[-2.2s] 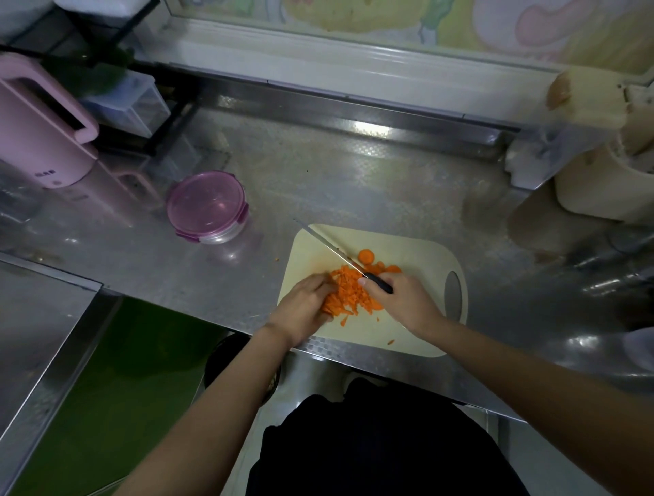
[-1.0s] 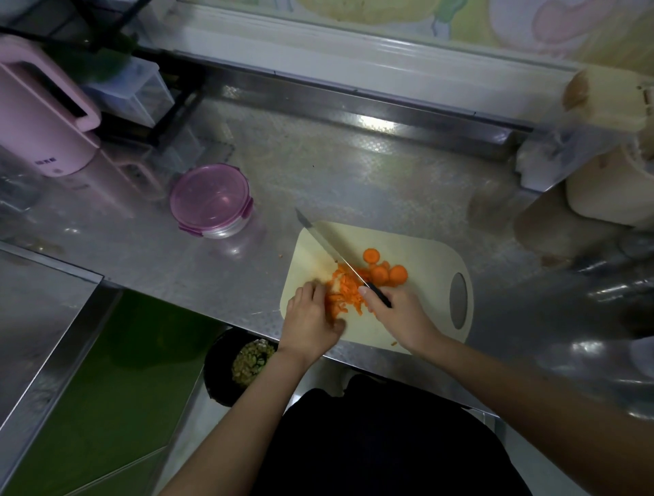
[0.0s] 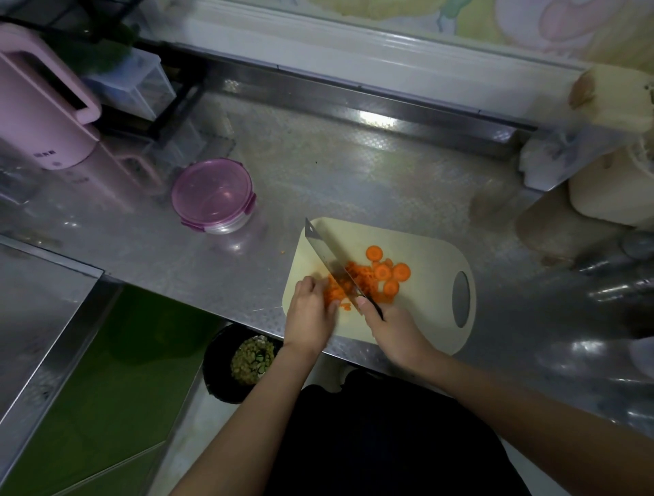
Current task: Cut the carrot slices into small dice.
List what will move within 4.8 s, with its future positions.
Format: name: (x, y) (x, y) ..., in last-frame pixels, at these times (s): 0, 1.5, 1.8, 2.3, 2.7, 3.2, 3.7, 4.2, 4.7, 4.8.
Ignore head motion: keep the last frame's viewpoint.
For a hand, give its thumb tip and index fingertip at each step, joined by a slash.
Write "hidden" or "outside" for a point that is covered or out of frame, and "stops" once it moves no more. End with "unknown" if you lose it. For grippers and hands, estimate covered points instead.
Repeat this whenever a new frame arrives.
kitchen knife with black handle: (340, 273) (350, 266) (363, 268) (361, 269) (340, 277) (330, 277) (329, 277) (337, 262) (335, 270) (332, 274)
left hand: (336, 298)/(327, 275) (323, 272)/(318, 259) (333, 272)/(331, 265) (335, 294)/(330, 272) (330, 307)/(327, 291) (326, 304)/(325, 288) (326, 301)/(326, 287) (329, 299)/(328, 284) (330, 305)/(327, 286) (325, 306)/(328, 291)
right hand: (360, 295)/(365, 324) (366, 283)/(363, 318) (375, 280)/(389, 307) (373, 280)/(383, 310) (358, 296)/(357, 323) (349, 297)/(346, 304) (345, 299)/(350, 320) (354, 285)/(347, 293) (354, 290)/(349, 315) (354, 293)/(352, 317)

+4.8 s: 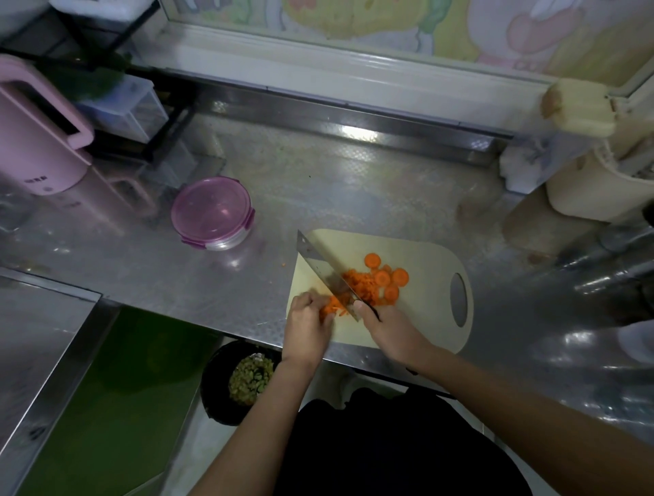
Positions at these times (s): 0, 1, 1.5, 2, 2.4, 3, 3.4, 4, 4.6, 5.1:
kitchen knife with black handle: (335, 282) (331, 290) (330, 269) (334, 285) (328, 286) (332, 280) (331, 274) (330, 288) (326, 282) (331, 286)
left hand: (329, 315)/(331, 299) (333, 309)/(332, 303) (334, 310)/(326, 281) (336, 315)/(326, 296) (328, 309)/(325, 303) (330, 315)/(327, 309) (332, 303)/(330, 294) (327, 306)/(329, 299) (324, 310)/(329, 306) (328, 307)/(329, 306)
right hand: (358, 300)/(358, 322) (345, 308)/(360, 331) (348, 288)/(345, 308) (355, 303)/(355, 329) (346, 303)/(361, 335) (353, 295)/(351, 316) (353, 295)/(359, 323) (352, 308)/(347, 312) (346, 301)/(357, 331) (354, 308)/(348, 300)

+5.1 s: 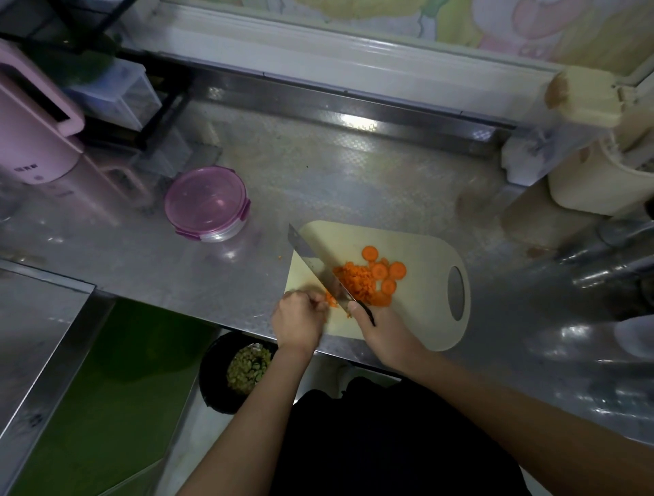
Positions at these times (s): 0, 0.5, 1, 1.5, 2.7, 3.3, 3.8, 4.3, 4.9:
kitchen knife with black handle: (327, 279) (322, 283) (323, 272) (325, 277) (317, 273) (326, 275) (319, 277) (328, 270) (316, 287)
left hand: (325, 300)/(325, 299) (322, 299)/(324, 297) (321, 303)/(329, 300) (323, 307)/(323, 299) (322, 305)/(325, 301) (317, 308)/(320, 299) (319, 309)/(313, 293) (321, 309)/(312, 291) (319, 317)/(317, 319)
right hand: (350, 301)/(345, 294) (342, 305)/(347, 316) (345, 290)/(353, 318) (348, 300)/(343, 305) (338, 291)/(351, 322) (346, 296)/(343, 301) (339, 298)/(347, 327) (350, 292)/(342, 302) (334, 306)/(343, 327)

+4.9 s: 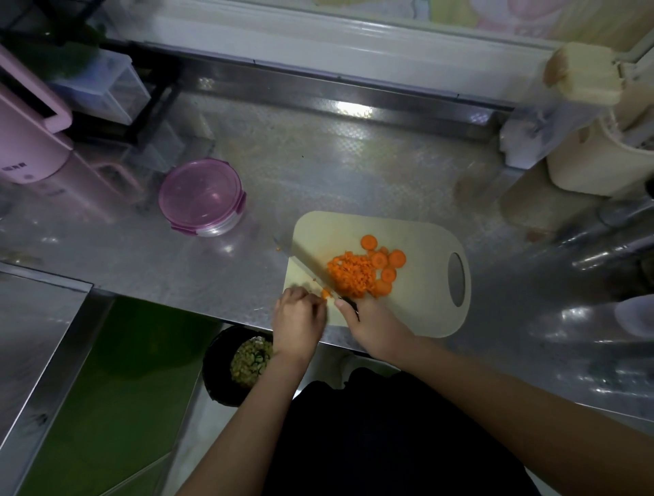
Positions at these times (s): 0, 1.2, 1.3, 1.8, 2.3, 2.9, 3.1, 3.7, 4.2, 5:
kitchen knife with black handle: (316, 277) (313, 271) (313, 269) (323, 268) (317, 275) (327, 263) (318, 274) (309, 271) (378, 223) (413, 212)
pile of chopped carrot: (352, 273) (352, 273) (352, 273) (352, 273) (352, 273) (352, 273) (352, 273) (352, 273) (374, 271) (396, 265)
stack of round carrot slices: (379, 257) (379, 257) (379, 257) (379, 257) (379, 257) (379, 257) (379, 257) (379, 257) (379, 257) (387, 240)
left hand: (320, 308)/(318, 309) (321, 303)/(320, 303) (320, 304)/(320, 300) (323, 297)/(318, 297) (322, 303)/(316, 306) (322, 307)/(318, 301) (320, 307)/(318, 303) (318, 305)/(315, 306) (351, 279)/(349, 265) (378, 260)/(366, 236)
right hand: (334, 295)/(345, 317) (333, 292)/(348, 320) (334, 288)/(350, 316) (347, 290)/(346, 303) (338, 296)/(340, 307) (351, 283)/(348, 301) (344, 295)/(335, 295) (331, 290)/(335, 310) (394, 251)/(394, 277) (430, 237)/(411, 257)

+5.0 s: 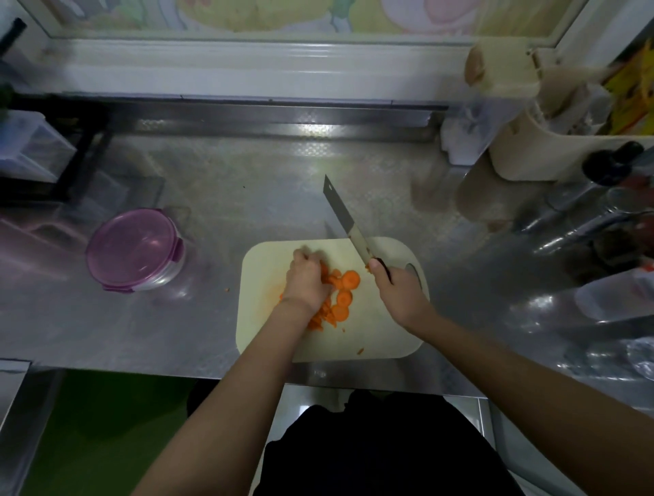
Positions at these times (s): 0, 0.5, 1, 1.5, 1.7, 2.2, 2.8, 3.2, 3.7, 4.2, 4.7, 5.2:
kitchen knife with black handle: (355, 233) (355, 232) (365, 234) (356, 236) (329, 258) (272, 322) (299, 300) (291, 299) (289, 300) (287, 300) (283, 299) (281, 298)
pile of chopped carrot: (321, 314) (321, 314) (321, 314) (321, 314) (321, 314) (321, 314) (318, 302) (317, 296) stops
stack of round carrot slices: (326, 271) (339, 266) (353, 274) (340, 269) (279, 275) (237, 325) (270, 329) stops
left hand: (332, 284)/(318, 260) (338, 269)/(339, 263) (348, 284)/(341, 269) (333, 276)/(330, 270) (278, 274)/(270, 274) (250, 314)/(241, 319) (290, 322)/(274, 318) (286, 321)/(276, 309) (282, 321)/(272, 303) (280, 318)/(278, 305) (282, 316)/(282, 314) (283, 315)/(284, 311)
right hand: (374, 257)/(361, 279) (375, 256)/(363, 281) (384, 258)/(380, 283) (373, 261)/(378, 292) (348, 278)/(365, 310) (293, 334)/(303, 358) (321, 319)/(325, 341) (310, 323)/(308, 324) (305, 324)/(311, 329) (303, 325)/(310, 331) (304, 321)/(310, 335) (296, 322)/(308, 342)

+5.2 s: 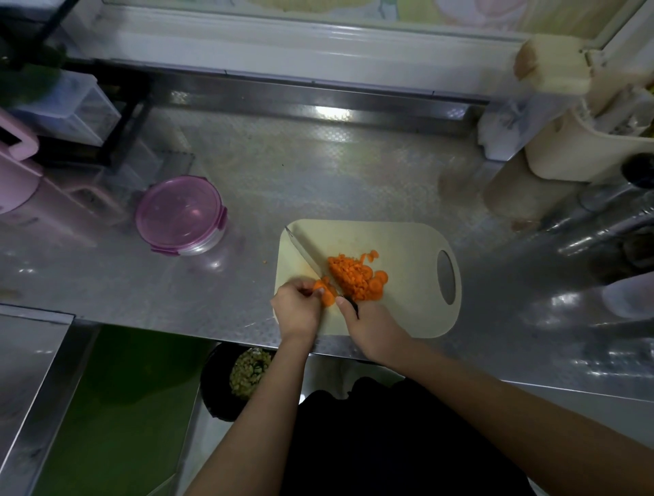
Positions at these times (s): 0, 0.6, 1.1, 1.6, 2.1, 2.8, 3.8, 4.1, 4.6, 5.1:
kitchen knife with black handle: (321, 272) (319, 266) (321, 271) (318, 273) (310, 263) (323, 278) (316, 268) (317, 261) (317, 277) (318, 275)
left hand: (320, 289)/(321, 286) (321, 289)/(320, 286) (322, 289)/(322, 289) (320, 290)/(320, 286) (318, 291)/(319, 285) (322, 291)/(316, 288) (321, 290)/(315, 289) (314, 282)/(308, 278) (319, 298)/(317, 291) (321, 298)/(320, 293)
right hand: (336, 295)/(344, 317) (339, 288)/(348, 319) (343, 293)/(344, 309) (335, 295)/(348, 323) (327, 285)/(339, 316) (347, 296)/(347, 308) (337, 284)/(348, 316) (339, 281)/(353, 308) (343, 295)/(354, 320) (338, 295)/(360, 325)

